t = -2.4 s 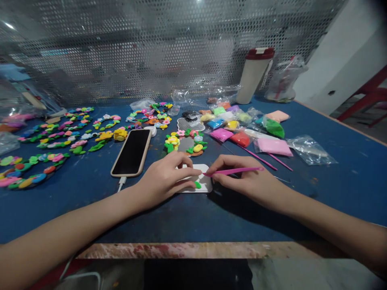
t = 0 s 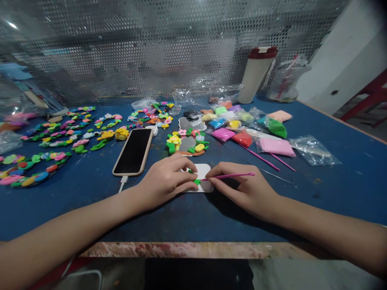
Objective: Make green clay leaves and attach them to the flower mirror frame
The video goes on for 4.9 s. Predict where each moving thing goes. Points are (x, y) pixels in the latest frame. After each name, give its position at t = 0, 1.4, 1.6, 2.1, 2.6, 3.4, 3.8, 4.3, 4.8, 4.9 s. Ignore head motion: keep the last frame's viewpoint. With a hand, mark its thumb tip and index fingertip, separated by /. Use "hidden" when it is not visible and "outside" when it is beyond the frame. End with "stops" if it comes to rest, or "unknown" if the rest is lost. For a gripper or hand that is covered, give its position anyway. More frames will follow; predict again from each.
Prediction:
small green clay leaf: (197, 182) (197, 182) (198, 182) (199, 182) (196, 182) (202, 153) (204, 141) stops
left hand: (198, 185)/(198, 181) (196, 185)/(199, 180) (196, 186)/(200, 182) (197, 186)/(199, 185) (193, 183)/(200, 178) (186, 148)/(192, 147) (192, 133)/(194, 139) (190, 137)/(193, 144) (191, 141)/(193, 147) (191, 142)/(193, 147)
right hand: (213, 180)/(208, 183) (210, 184)/(206, 187) (209, 185)/(204, 187) (209, 186)/(205, 188) (228, 169)/(215, 169) (203, 178)/(196, 181) (201, 146)/(205, 143) (200, 146)/(207, 139) stops

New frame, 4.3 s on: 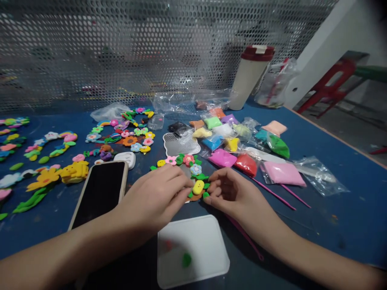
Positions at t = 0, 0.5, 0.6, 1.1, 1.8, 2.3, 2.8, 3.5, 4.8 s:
right hand: (204, 199)/(210, 183) (201, 197)/(209, 182) (201, 198)/(209, 181) (206, 197)/(207, 193) (203, 194)/(206, 191) (214, 197)/(208, 197) (215, 196)/(207, 203) (217, 191)/(214, 192) (208, 186)/(207, 187)

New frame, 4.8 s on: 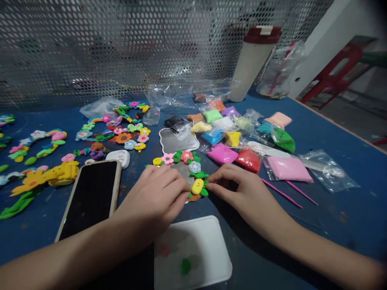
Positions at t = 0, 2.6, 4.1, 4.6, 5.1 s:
green clay lump: (186, 266) hidden (199, 277) hidden hidden
left hand: (186, 191)/(187, 197) outside (188, 258)/(203, 271) (210, 289)/(208, 278) (211, 273)/(198, 268)
right hand: (208, 185)/(207, 187) (242, 202)/(228, 206) (233, 239)/(222, 244) (229, 243)/(220, 253) (222, 247)/(228, 261)

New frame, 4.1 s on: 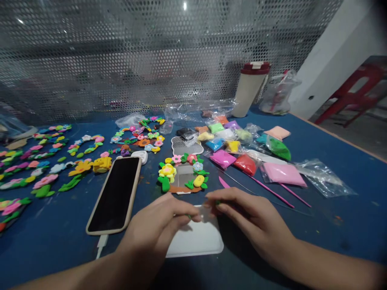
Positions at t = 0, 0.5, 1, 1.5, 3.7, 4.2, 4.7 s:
green clay lump: (191, 217) hidden hidden hidden (197, 223) stops
left hand: (186, 209)/(195, 220) (197, 223)/(198, 227) (204, 240)/(194, 234) (191, 217)/(188, 200) unknown
right hand: (219, 207)/(210, 208) (217, 212)/(208, 214) (211, 215)/(214, 222) (212, 205)/(209, 211) (211, 223)/(205, 228) (214, 219)/(205, 230) (220, 217)/(205, 229)

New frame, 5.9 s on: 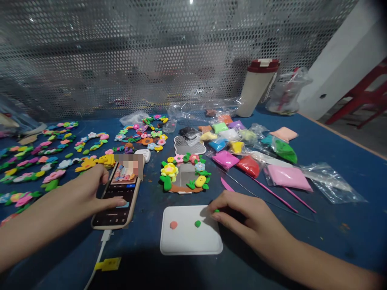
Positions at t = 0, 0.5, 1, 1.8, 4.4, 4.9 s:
small green clay piece: (217, 211) (217, 213) (216, 214) (215, 216) (213, 210) (210, 205)
left hand: (124, 197)/(104, 192) (116, 186)/(97, 183) (119, 187)/(104, 182) (116, 188)/(105, 181) (185, 271)/(189, 271) (180, 264)/(181, 272)
right hand: (214, 213)/(209, 218) (213, 216)/(209, 221) (212, 218)/(207, 223) (210, 219)/(207, 224) (207, 212)/(210, 216) (206, 206)/(208, 210)

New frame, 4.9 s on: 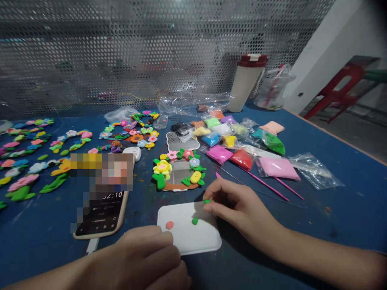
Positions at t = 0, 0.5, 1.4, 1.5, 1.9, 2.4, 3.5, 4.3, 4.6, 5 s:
small green clay piece: (207, 201) (207, 204) (207, 210) (207, 210) (207, 213) hidden (211, 212) (205, 212) (207, 221) hidden
left hand: (179, 269)/(180, 277) (164, 243)/(168, 267) (177, 230)/(186, 234) (180, 233)/(188, 240) (189, 220)/(193, 214) (214, 206)/(214, 205) (210, 214)/(216, 211) (209, 207)/(213, 208) (221, 222)/(218, 221) (207, 217)/(224, 214)
right hand: (204, 203)/(206, 207) (203, 205)/(202, 209) (204, 213)/(203, 216) (205, 212)/(203, 216) (203, 215)/(202, 222) (210, 222)/(208, 219) (211, 226)/(197, 215) (214, 198)/(215, 228) (213, 213)/(215, 233) (212, 228)/(211, 222)

